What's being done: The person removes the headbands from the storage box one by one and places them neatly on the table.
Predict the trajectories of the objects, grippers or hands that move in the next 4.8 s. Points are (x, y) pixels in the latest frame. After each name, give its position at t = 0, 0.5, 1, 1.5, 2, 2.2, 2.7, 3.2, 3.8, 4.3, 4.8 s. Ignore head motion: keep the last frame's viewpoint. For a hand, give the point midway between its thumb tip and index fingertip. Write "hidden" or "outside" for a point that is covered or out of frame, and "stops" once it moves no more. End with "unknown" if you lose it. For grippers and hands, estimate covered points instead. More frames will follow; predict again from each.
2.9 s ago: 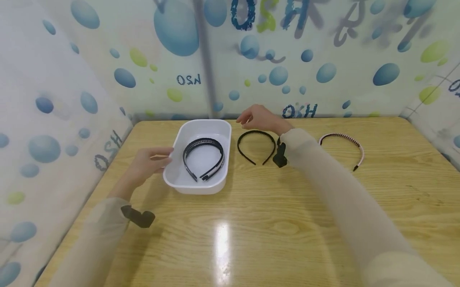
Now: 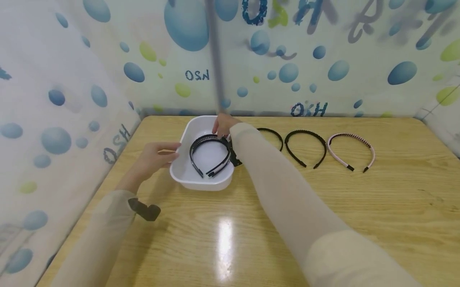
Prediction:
black toothed headband: (211, 154) (210, 154) (211, 151) (209, 147) (210, 143) (213, 140) (228, 138) (243, 141) (261, 148) (268, 160) (271, 175)
right hand: (212, 136) (212, 135) (212, 130) (209, 124) (209, 119) (213, 115) (226, 112) (240, 113) (257, 121) (264, 135) (266, 149)

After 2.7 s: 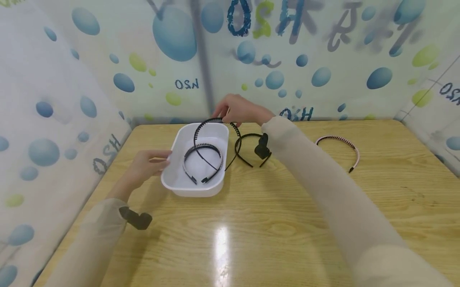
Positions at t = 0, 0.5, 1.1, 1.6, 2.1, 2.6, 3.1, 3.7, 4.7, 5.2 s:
black toothed headband: (217, 143) (231, 146) (249, 152) (257, 164) (260, 178) (256, 188) (255, 193) stops
right hand: (215, 118) (228, 120) (245, 127) (252, 139) (254, 153) (251, 163) (250, 168) (251, 170) (244, 156) (231, 146)

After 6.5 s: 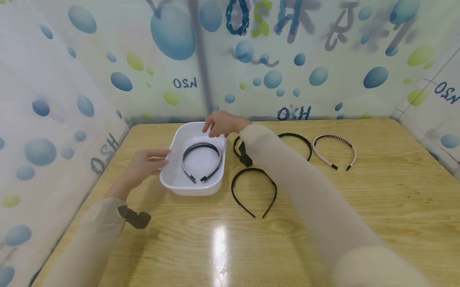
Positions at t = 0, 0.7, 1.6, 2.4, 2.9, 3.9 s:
right hand: (203, 134) (194, 137) (198, 139) (201, 143) (202, 143) (202, 135)

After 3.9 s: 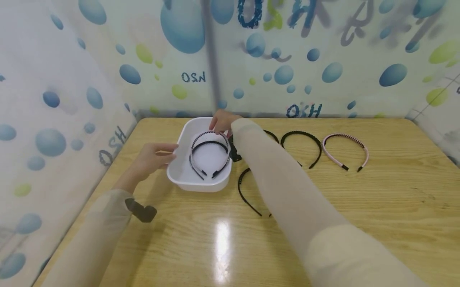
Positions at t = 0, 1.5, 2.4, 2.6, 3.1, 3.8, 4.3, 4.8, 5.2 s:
pink headband with black teeth: (211, 153) (214, 137) (250, 141) (259, 145) (281, 156) (306, 168) (314, 179) (315, 188) (315, 193)
right hand: (210, 131) (210, 112) (246, 114) (254, 119) (276, 129) (300, 142) (308, 152) (310, 162) (309, 166)

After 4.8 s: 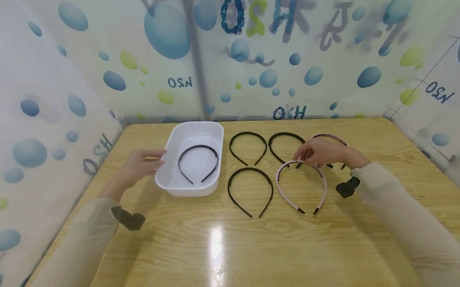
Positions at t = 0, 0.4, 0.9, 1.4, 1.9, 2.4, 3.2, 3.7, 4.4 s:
right hand: (296, 161) (294, 166) (293, 170) (292, 171) (292, 171) (288, 162) (252, 145) (230, 139) (202, 134)

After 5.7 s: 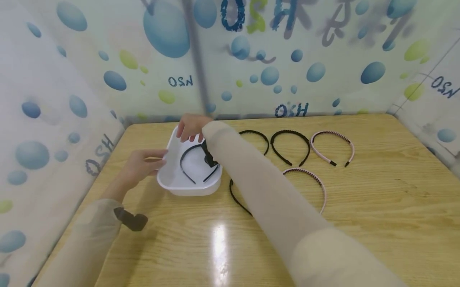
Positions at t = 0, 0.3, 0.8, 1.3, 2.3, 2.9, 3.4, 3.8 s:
thin black toothed headband: (200, 163) (200, 163) (200, 163) (200, 163) (200, 163) (196, 162) (197, 155) (199, 148)
right hand: (175, 139) (177, 139) (185, 141) (190, 145) (198, 144) (195, 142) (193, 133) (193, 124)

